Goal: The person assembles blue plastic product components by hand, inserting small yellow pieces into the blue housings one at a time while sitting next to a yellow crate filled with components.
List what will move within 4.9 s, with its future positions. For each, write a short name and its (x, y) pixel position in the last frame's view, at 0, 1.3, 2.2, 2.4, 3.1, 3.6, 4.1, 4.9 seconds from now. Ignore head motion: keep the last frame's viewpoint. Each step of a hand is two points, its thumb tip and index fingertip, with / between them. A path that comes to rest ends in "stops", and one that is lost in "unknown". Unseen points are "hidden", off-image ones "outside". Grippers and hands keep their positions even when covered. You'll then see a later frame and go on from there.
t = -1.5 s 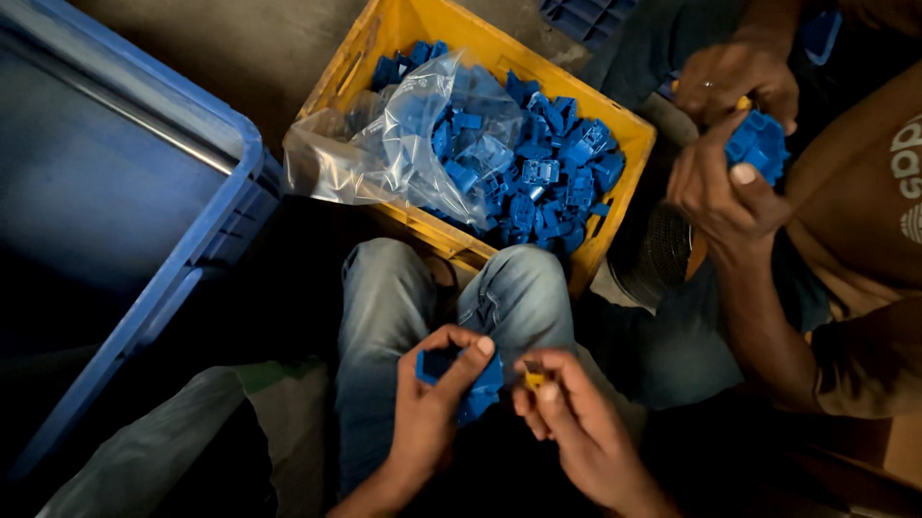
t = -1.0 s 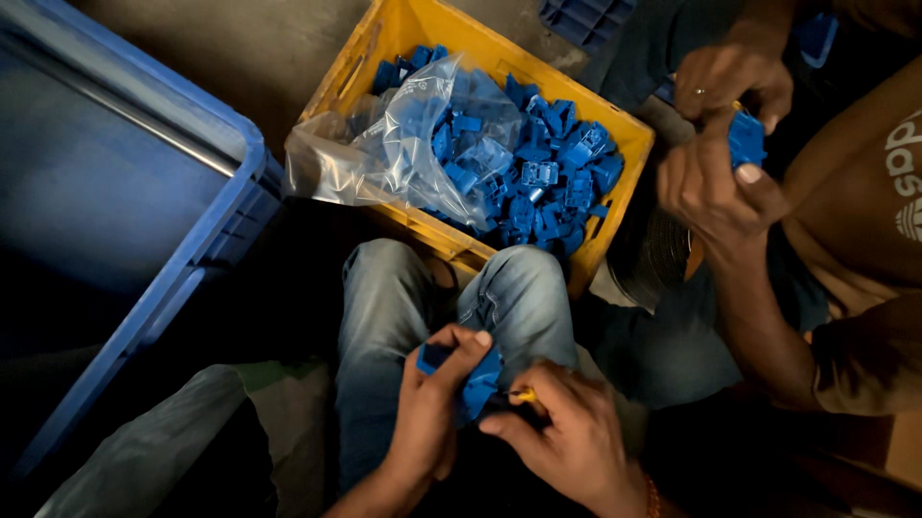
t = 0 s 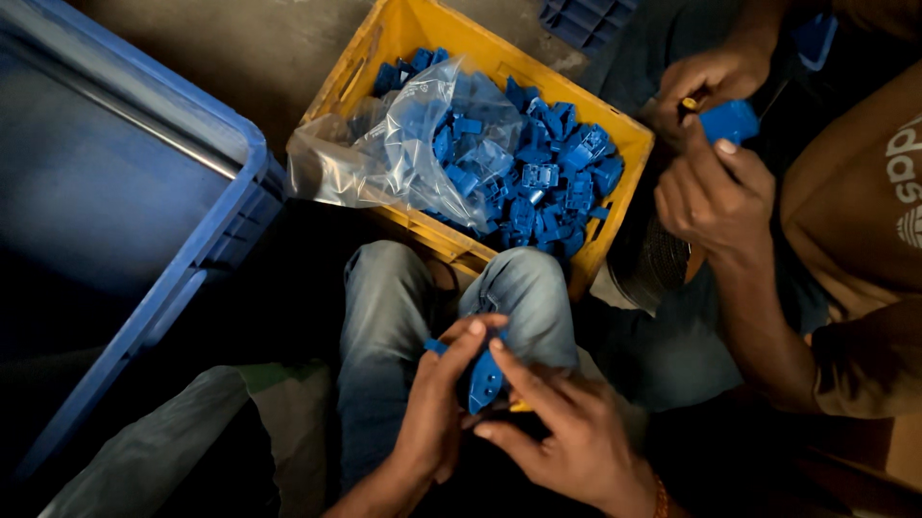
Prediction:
yellow utility knife: (520, 407) (523, 391) (555, 393) (547, 392) (533, 411) (528, 414) (554, 436) (559, 450)
blue plastic housing: (478, 377) (485, 382) (490, 370) (486, 373) (478, 443) (461, 407) (483, 420) (489, 435)
left hand: (473, 327)/(504, 328) (484, 341)/(509, 376) (472, 334)/(505, 353) (482, 356)/(490, 341) (492, 407)/(498, 406) (431, 355)/(474, 366) (489, 396)/(498, 388) (502, 405)/(519, 411)
right hand: (486, 430)/(500, 354) (484, 439)/(536, 386) (507, 409)/(511, 394) (515, 395)/(513, 384) (527, 442)/(515, 439) (499, 438)/(501, 433) (531, 439)/(520, 426) (526, 462)/(516, 448)

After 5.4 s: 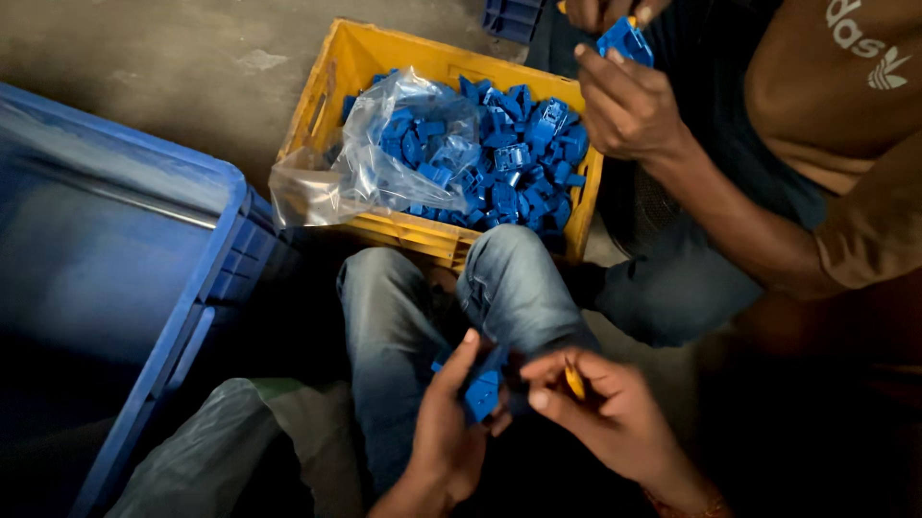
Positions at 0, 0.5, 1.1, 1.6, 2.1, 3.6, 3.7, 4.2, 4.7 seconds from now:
yellow utility knife: (575, 381) (565, 359) (559, 369) (585, 361) (577, 369) (561, 384) (563, 390) (555, 415) (558, 421)
blue plastic housing: (477, 386) (502, 373) (493, 376) (505, 358) (498, 359) (475, 381) (472, 387) (461, 402) (461, 391)
left hand: (468, 335)/(497, 357) (476, 348)/(507, 337) (516, 384)/(502, 350) (528, 397)/(481, 316) (519, 410)/(474, 315) (422, 345)/(479, 335) (420, 353)/(475, 347) (412, 362)/(474, 358) (431, 344)/(483, 339)
right hand: (535, 398)/(525, 373) (530, 383)/(517, 337) (523, 386)/(519, 351) (547, 351)/(539, 338) (548, 346)/(540, 350) (514, 402)/(512, 377) (513, 411)/(511, 380) (506, 408)/(505, 380) (505, 402)/(509, 380)

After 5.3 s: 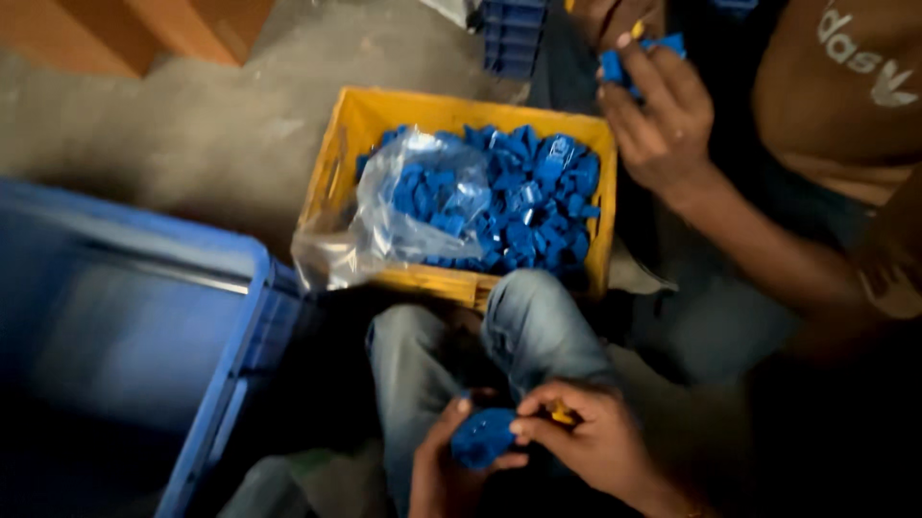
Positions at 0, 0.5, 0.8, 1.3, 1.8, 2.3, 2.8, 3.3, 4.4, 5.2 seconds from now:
yellow utility knife: (562, 414) (551, 380) (537, 368) (549, 252) (494, 157) (491, 164) (492, 164) (483, 173) (500, 159) (494, 215)
blue plastic housing: (484, 437) (398, 300) (426, 173) hidden hidden hidden hidden hidden hidden hidden
clear plastic bag: (399, 210) (399, 210) (399, 210) (391, 201) (391, 202) (388, 210) (387, 208) (386, 207) (392, 190) (387, 180)
left hand: (461, 406)/(491, 398) (418, 298)/(408, 284) (440, 182)/(424, 159) (428, 244)/(425, 231) (417, 248)/(419, 244) (414, 249)/(416, 241) (413, 204)/(420, 197) (405, 211)/(402, 199) (412, 213)/(405, 199) (473, 206)/(472, 198)
right hand: (521, 425)/(527, 414) (537, 340)/(530, 356) (524, 344)/(521, 359) (520, 263)/(521, 268) (475, 163)/(487, 170) (474, 170)/(479, 171) (475, 165)/(481, 171) (466, 173)/(474, 181) (479, 156)/(479, 165) (502, 165)/(498, 177)

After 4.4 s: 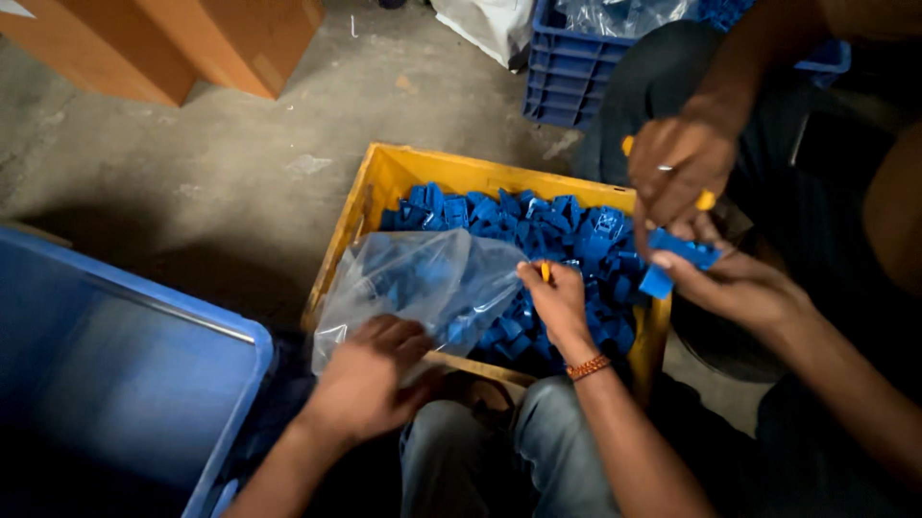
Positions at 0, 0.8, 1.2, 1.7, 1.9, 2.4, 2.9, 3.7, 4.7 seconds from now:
yellow utility knife: (546, 272) (535, 336) (563, 412) (573, 435) (589, 481) outside outside outside outside
blue plastic housing: hidden hidden hidden hidden (528, 420) outside outside outside outside
left hand: (433, 375)/(426, 349) (511, 357)/(511, 344) (505, 325)/(506, 320) (522, 367)/(511, 361) (513, 446)/(514, 441) outside outside outside outside
right hand: (521, 267)/(520, 276) (548, 275)/(542, 288) (582, 367)/(562, 361) (593, 391)/(570, 387) (588, 427)/(573, 434) outside outside outside outside

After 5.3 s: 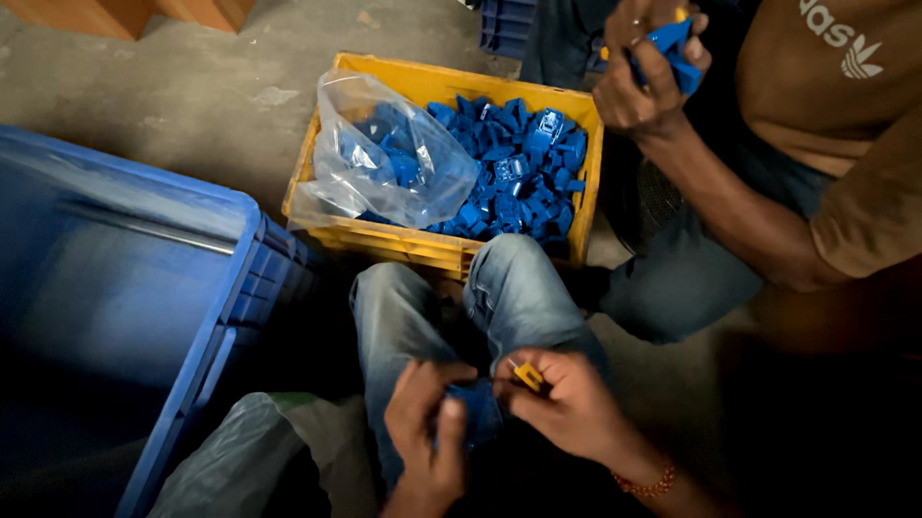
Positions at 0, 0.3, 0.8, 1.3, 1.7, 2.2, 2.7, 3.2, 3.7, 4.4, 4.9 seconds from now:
yellow utility knife: (529, 376) (559, 393) (533, 382) (539, 373) (530, 371) (538, 355) (536, 376) (518, 391) (509, 408) (511, 411) (508, 399)
blue plastic housing: (470, 407) (465, 403) (449, 394) (482, 370) (466, 358) (471, 383) (469, 387) (445, 394) (464, 406) stops
left hand: (457, 398)/(465, 376) (444, 377)/(433, 355) (392, 336)/(455, 354) (437, 365)/(462, 341) (421, 336)/(458, 300) (452, 346)/(471, 327) (431, 382)/(459, 336) (396, 335)/(449, 359) (419, 337)/(473, 375) (419, 335)/(472, 372) (412, 334)/(466, 371)
right hand: (502, 397)/(503, 398) (531, 414)/(532, 417) (503, 406)/(495, 387) (504, 367)/(506, 376) (491, 378)/(500, 387) (505, 373)/(499, 343) (506, 367)/(506, 367) (501, 418)/(507, 390) (469, 468)/(518, 406) (473, 461)/(517, 411) (470, 462)/(521, 400)

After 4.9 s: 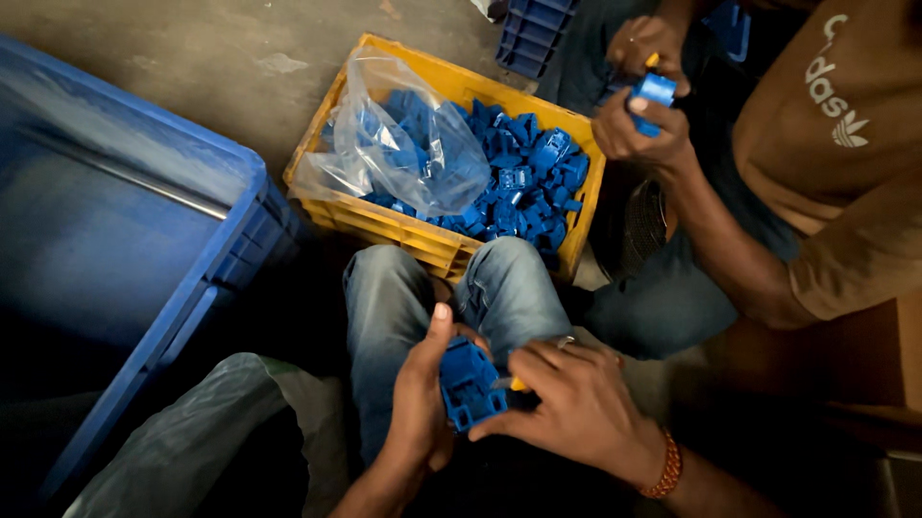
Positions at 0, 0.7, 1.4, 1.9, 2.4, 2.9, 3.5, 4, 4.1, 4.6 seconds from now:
yellow utility knife: (520, 383) (511, 391) (512, 391) (519, 415) (514, 401) (521, 408) (515, 396) (525, 397) (520, 395) (535, 384)
left hand: (433, 310)/(478, 353) (435, 319)/(463, 346) (445, 325)/(474, 353) (454, 333)/(482, 362) (456, 328)/(482, 356) (461, 330)/(486, 362) (447, 329)/(473, 350) (450, 322)/(478, 354) (453, 322)/(479, 355) (431, 324)/(457, 339)
right hand: (477, 437)/(531, 385) (489, 411)/(505, 394) (475, 430)/(511, 398) (484, 445)/(502, 432) (471, 436)/(515, 409) (475, 447)/(530, 417) (472, 433)/(520, 399) (481, 456)/(534, 401) (478, 447)/(530, 398) (493, 428)/(524, 401)

